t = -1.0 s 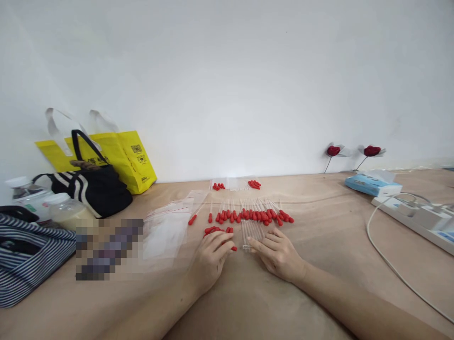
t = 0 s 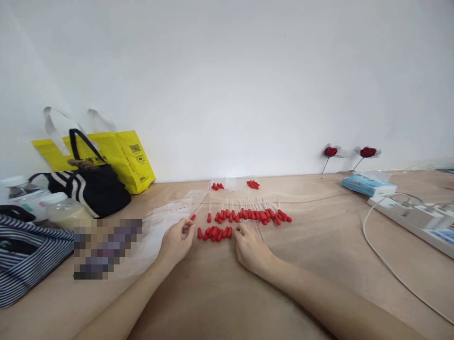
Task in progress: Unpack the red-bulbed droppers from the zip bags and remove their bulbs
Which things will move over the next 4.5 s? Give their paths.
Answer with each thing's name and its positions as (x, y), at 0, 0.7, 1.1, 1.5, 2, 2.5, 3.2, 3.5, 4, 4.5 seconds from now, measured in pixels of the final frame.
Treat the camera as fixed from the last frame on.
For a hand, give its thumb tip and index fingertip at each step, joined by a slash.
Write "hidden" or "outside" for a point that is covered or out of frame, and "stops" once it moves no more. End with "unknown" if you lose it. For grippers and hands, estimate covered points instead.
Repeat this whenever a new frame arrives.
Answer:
red rubber bulb: (192, 218) (196, 213) (241, 244) (242, 245) (244, 248) (244, 250) (231, 244) (200, 221) (204, 227) (204, 228)
clear glass dropper tube: (201, 205) (205, 200) (253, 243) (252, 246) (253, 249) (253, 251) (262, 230) (269, 227) (266, 230) hidden
left hand: (194, 226)/(193, 227) (197, 218)/(196, 220) (238, 247)/(237, 251) (241, 246)/(246, 241) (241, 249)/(246, 247) (237, 251)/(242, 256) (225, 245)/(231, 245) (204, 224)/(204, 228) (203, 222)/(196, 232) (211, 213)/(206, 221)
right hand: (242, 242)/(234, 241) (252, 243)/(248, 240) (257, 246)/(249, 235) (257, 245)/(244, 241) (254, 249)/(246, 246) (256, 249)/(249, 250) (270, 237)/(261, 229) (276, 236)/(264, 224) (272, 233)/(264, 230) (269, 234)/(262, 234)

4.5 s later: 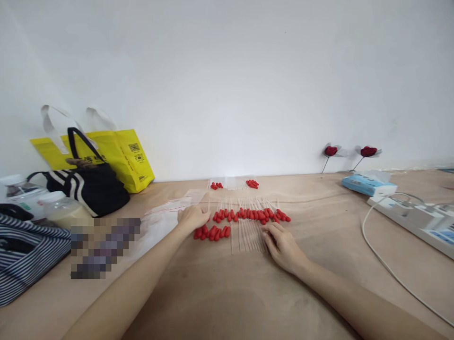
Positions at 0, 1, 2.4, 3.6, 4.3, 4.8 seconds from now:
red rubber bulb: (208, 217) (236, 249) (238, 252) (188, 226) (188, 230) (187, 233)
clear glass dropper tube: (209, 205) (243, 249) (246, 253) (238, 228) hidden hidden
red rubber bulb: (216, 216) (216, 216) (216, 216) (216, 216) (215, 213) (232, 250)
clear glass dropper tube: hidden (219, 204) (219, 204) (219, 204) (218, 203) (250, 243)
left hand: (210, 213)/(204, 220) (236, 250)/(234, 253) (235, 250)/(238, 252) (197, 223)/(195, 227) (218, 210)/(216, 217) (227, 249)/(226, 250)
right hand: (267, 234)/(261, 234) (249, 249)/(241, 242) (251, 251)/(248, 251) (240, 235)/(236, 239) (232, 243)/(234, 242) (264, 247)/(257, 233)

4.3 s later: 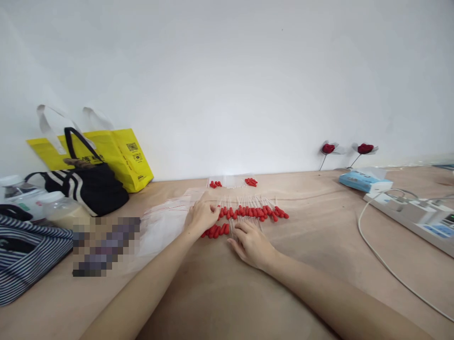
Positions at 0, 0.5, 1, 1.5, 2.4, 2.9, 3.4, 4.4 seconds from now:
red rubber bulb: (214, 211) (231, 246) (236, 245) (237, 246) (219, 230) (189, 220) (188, 229) hidden
clear glass dropper tube: (217, 201) (249, 239) (249, 243) (245, 247) (255, 241) (264, 223) (264, 230) hidden
left hand: (217, 208)/(215, 215) (226, 246)/(225, 247) (230, 246)/(234, 245) (237, 245)/(242, 240) (219, 241)/(229, 241) (190, 223)/(191, 216) (198, 224)/(195, 224) (210, 209)/(208, 217)
right hand: (231, 240)/(233, 239) (262, 243)/(256, 230) (250, 244)/(242, 239) (247, 246)/(240, 238) (260, 242)/(250, 238) (273, 233)/(263, 222) (269, 231)/(263, 234) (264, 231)/(255, 229)

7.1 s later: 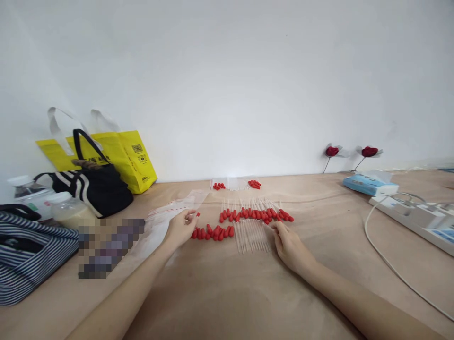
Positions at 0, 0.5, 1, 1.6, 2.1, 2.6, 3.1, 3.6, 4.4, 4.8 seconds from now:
red rubber bulb: (221, 218) (221, 218) (222, 216) (236, 244) (243, 247) (244, 254) (244, 254) (244, 252) (202, 217) (198, 226)
clear glass dropper tube: (222, 206) (222, 206) (223, 205) (248, 244) (252, 247) (252, 255) (252, 254) (251, 253) (258, 222) (252, 226)
left hand: (198, 217)/(198, 213) (204, 218)/(201, 221) (224, 215)/(217, 224) (230, 246)/(230, 249) (242, 247)/(247, 242) (242, 253)/(244, 254) (240, 252)/(243, 256) (237, 252)/(243, 257) (201, 220)/(205, 213) (207, 222)/(203, 226)
right hand: (278, 234)/(269, 229) (266, 234)/(261, 234) (270, 232)/(265, 228) (256, 246)/(248, 233) (256, 246)/(245, 241) (256, 253)/(249, 250) (256, 253)/(250, 251) (256, 252)/(251, 251) (269, 235)/(257, 223) (258, 229)/(249, 228)

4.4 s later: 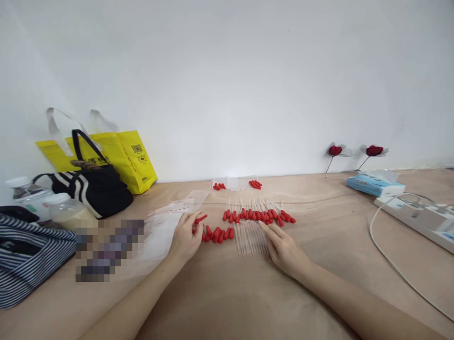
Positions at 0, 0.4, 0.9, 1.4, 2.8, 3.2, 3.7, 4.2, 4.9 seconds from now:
red rubber bulb: (201, 219) (197, 228) hidden hidden hidden hidden hidden hidden hidden
red rubber bulb: hidden hidden hidden hidden (242, 248) (243, 251) (239, 249) (201, 222) (199, 224)
clear glass dropper tube: hidden hidden hidden hidden (250, 249) (250, 252) (248, 250) (259, 223) (256, 231)
left hand: (200, 221)/(204, 214) (207, 224)/(203, 227) (243, 211)/(237, 217) unknown
right hand: (269, 237)/(258, 225) (259, 231)/(249, 229) (250, 236)/(246, 240) (260, 237)/(255, 238) (253, 249)/(246, 243) (256, 254)/(247, 249) (262, 249)/(251, 248) (270, 234)/(259, 223) (261, 237)/(252, 235)

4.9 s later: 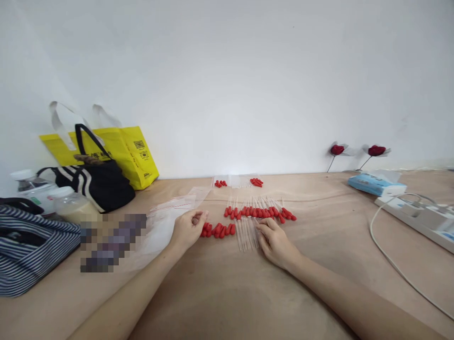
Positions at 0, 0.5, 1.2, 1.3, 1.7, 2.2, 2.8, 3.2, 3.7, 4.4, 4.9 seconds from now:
red rubber bulb: (226, 212) (226, 211) (217, 211) (222, 218) (243, 239) (244, 241) (245, 247) (244, 248) (232, 239) (190, 220) hidden
clear glass dropper tube: hidden (230, 201) (220, 201) (231, 208) (253, 239) (252, 242) (252, 248) (251, 249) (256, 234) (265, 225) hidden
left hand: (206, 214)/(206, 218) (224, 211)/(222, 216) (214, 215)/(212, 221) (217, 223)/(216, 226) (236, 242)/(237, 244) (241, 242)/(248, 239) (242, 246)/(247, 248) (239, 249)/(243, 254) (228, 238)/(232, 238) (201, 221)/(193, 224) (216, 210)/(212, 215)
right hand: (262, 233)/(253, 231) (256, 236)/(252, 232) (263, 233)/(257, 229) (263, 233)/(255, 224) (258, 239)/(247, 235) (256, 242)/(247, 238) (256, 247)/(249, 245) (258, 248)/(249, 247) (264, 238)/(256, 232) (271, 231)/(262, 228) (263, 233)/(258, 231)

